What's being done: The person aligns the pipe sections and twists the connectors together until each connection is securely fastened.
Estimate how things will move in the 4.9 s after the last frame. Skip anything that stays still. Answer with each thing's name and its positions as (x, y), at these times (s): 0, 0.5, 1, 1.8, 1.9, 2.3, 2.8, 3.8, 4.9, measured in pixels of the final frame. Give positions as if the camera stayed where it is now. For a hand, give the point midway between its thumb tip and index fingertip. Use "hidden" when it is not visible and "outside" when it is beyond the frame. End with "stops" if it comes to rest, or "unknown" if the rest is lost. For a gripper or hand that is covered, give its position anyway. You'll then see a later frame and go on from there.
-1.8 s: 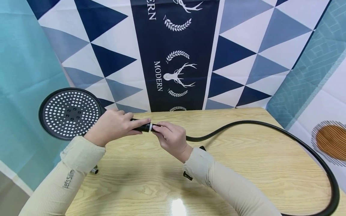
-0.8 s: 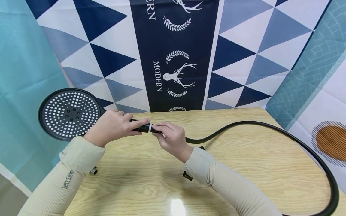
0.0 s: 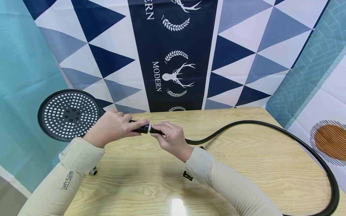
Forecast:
black round shower head with handle: (80, 116) (80, 117) (80, 116) (83, 116) (83, 116) (83, 116) (83, 116) (84, 116) (81, 124)
left hand: (150, 128) (150, 129) (150, 127) (150, 128) (150, 128) (150, 129) (151, 128) (150, 129) (149, 135)
right hand: (157, 131) (157, 131) (159, 128) (158, 130) (158, 130) (158, 131) (159, 131) (158, 132) (158, 138)

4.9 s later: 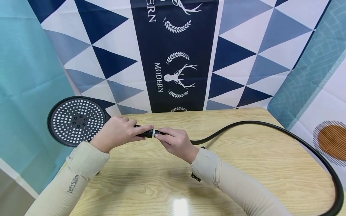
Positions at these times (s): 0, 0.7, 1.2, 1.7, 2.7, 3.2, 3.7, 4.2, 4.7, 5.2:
black round shower head with handle: (88, 122) (89, 123) (89, 123) (88, 123) (89, 122) (91, 123) (95, 122) (97, 120) stops
left hand: (153, 133) (153, 133) (153, 133) (155, 133) (155, 130) (156, 130) (157, 129) (155, 126) (160, 129) (158, 129)
right hand: (161, 136) (161, 136) (161, 136) (161, 137) (162, 132) (163, 129) (164, 130) (167, 130) stops

